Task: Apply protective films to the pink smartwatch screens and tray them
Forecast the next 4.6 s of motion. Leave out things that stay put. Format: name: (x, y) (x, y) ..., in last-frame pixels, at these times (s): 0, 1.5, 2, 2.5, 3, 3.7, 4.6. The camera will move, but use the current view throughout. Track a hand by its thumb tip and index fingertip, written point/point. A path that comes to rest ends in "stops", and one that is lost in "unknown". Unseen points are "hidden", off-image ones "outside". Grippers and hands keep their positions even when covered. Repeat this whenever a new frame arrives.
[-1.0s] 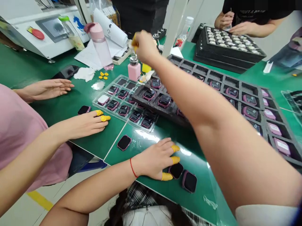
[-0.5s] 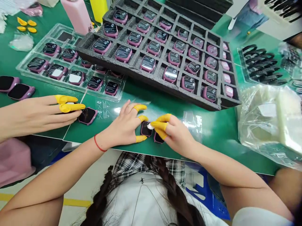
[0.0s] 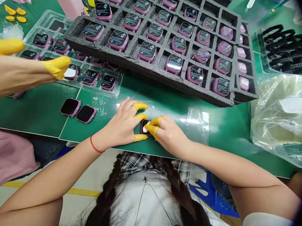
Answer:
small white wipe: (146, 128) (148, 136) (212, 149) outside (279, 157) (206, 141) hidden
clear plastic sheet: hidden (167, 121) (213, 83) (201, 139) (189, 132) stops
pink smartwatch: (145, 127) (147, 127) (149, 126) (152, 126) stops
left hand: (146, 132)/(145, 119) (148, 133)/(147, 119) (203, 158)/(232, 159) (210, 157)/(217, 155) (199, 168)/(206, 162) (161, 141)/(175, 126) (163, 139)/(178, 121)
right hand: (150, 130)/(150, 133) (154, 139)/(154, 144) unknown

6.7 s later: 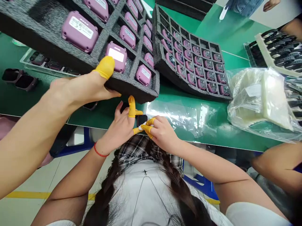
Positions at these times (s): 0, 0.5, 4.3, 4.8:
small white wipe: (141, 127) (143, 122) hidden hidden
pink smartwatch: (142, 120) (141, 121) hidden (162, 123)
right hand: (147, 130)/(147, 132) (145, 124)/(148, 128) unknown

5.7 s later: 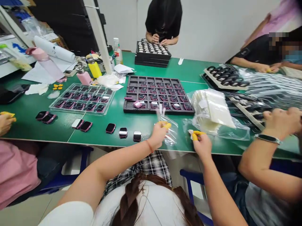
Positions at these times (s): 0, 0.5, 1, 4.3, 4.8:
small white wipe: (191, 134) (179, 130) (161, 125) (171, 125) (178, 131)
clear plastic sheet: (166, 129) (180, 129) hidden hidden hidden
pink smartwatch: (137, 136) (137, 136) (137, 136) (137, 136) (145, 133)
left hand: (172, 122)/(171, 122) (187, 138)/(187, 125) (109, 134)/(113, 125) unknown

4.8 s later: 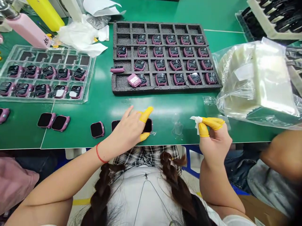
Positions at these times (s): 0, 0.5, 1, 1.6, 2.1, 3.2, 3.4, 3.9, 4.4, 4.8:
small white wipe: (197, 121) (203, 124) (139, 125) (135, 122) (141, 137) (117, 127) (112, 134) (137, 135) (126, 135) (111, 129)
pink smartwatch: (116, 126) (116, 126) (134, 127) (133, 127) (136, 126) (147, 124) stops
pink smartwatch: (147, 126) (162, 123) stops
pink smartwatch: (97, 129) (97, 129) (97, 129) (97, 129) (97, 129) (112, 133) (111, 132) (129, 123) stops
pink smartwatch: (60, 123) (60, 123) (60, 123) (60, 123) (60, 123) (60, 123) (60, 123) (60, 123) (67, 126) (110, 136)
left hand: (148, 131)/(153, 112) (121, 130)/(123, 109) (134, 133)/(134, 109) (133, 134)/(129, 108) (138, 132)/(135, 109) (114, 139)/(106, 117) (114, 139)/(106, 118) (116, 129)/(115, 111) (70, 130)/(72, 113) (111, 140)/(106, 121)
right hand: (199, 124)/(197, 121) (204, 127)/(205, 122) (144, 127)/(139, 125) (138, 125)/(137, 126) (147, 139)/(142, 138) (119, 131)/(117, 132) (115, 135)/(115, 136) (144, 139)/(135, 138) (132, 136)/(123, 137) (114, 132)/(112, 133)

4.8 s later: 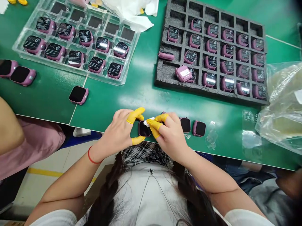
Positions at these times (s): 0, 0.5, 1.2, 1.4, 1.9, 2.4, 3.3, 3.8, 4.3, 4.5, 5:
small white wipe: (148, 122) (143, 121) (146, 130) (148, 139) (167, 138) (163, 137) (130, 135) (129, 133) (151, 148) (185, 147) (242, 147)
pink smartwatch: (144, 129) (143, 129) (145, 127) (145, 128) (145, 113) stops
pink smartwatch: (78, 95) (78, 95) (78, 95) (78, 95) (78, 95) (79, 96) (127, 128) (127, 128) (125, 127) (119, 111) (123, 109)
left hand: (142, 132)/(146, 111) (142, 133)/(144, 111) (144, 134)/(145, 111) (145, 135)/(145, 111) (144, 120)/(149, 98) (75, 103)/(74, 81) (129, 135)/(124, 110) (129, 135)/(125, 111) (125, 131)/(122, 108) (120, 117)/(117, 91) (39, 92)/(34, 73)
right hand: (152, 126)/(149, 126) (147, 126)/(146, 128) (149, 133)/(147, 135) (153, 143)/(151, 144) (173, 143)/(169, 143) (168, 142)/(165, 143) (131, 136)/(131, 139) (130, 136)/(130, 139) (156, 153)/(148, 154) (191, 155)/(187, 153) (239, 153)/(261, 151)

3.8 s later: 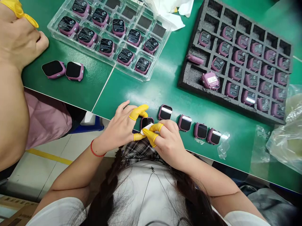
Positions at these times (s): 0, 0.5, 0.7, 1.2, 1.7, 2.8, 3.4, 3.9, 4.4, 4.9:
small white wipe: (146, 129) (169, 147) (204, 152) (258, 161) (258, 155) (137, 115) (137, 126) (142, 127) (233, 136) (255, 154)
pink smartwatch: (147, 124) (145, 123) (141, 106) (145, 105) stops
pink smartwatch: (74, 71) (74, 71) (74, 71) (74, 71) (82, 75) (131, 122) (133, 121) (132, 122) (125, 99) hidden
left hand: (146, 131)/(151, 107) (143, 126)/(147, 103) (140, 112)/(145, 87) (75, 74)/(72, 54) (87, 85)/(80, 65) (131, 126)/(132, 110) (131, 126)/(132, 111) (132, 126)/(133, 110) (119, 104)/(122, 92) (192, 86)/(189, 67)
right hand: (149, 133)/(147, 136) (175, 153)/(170, 152) (209, 160)/(209, 158) (253, 166)/(282, 167) (213, 156)/(216, 145) (140, 119)/(140, 123) (139, 132)/(135, 131) (146, 132)/(144, 136) (236, 149)/(237, 147) (287, 162)/(282, 153)

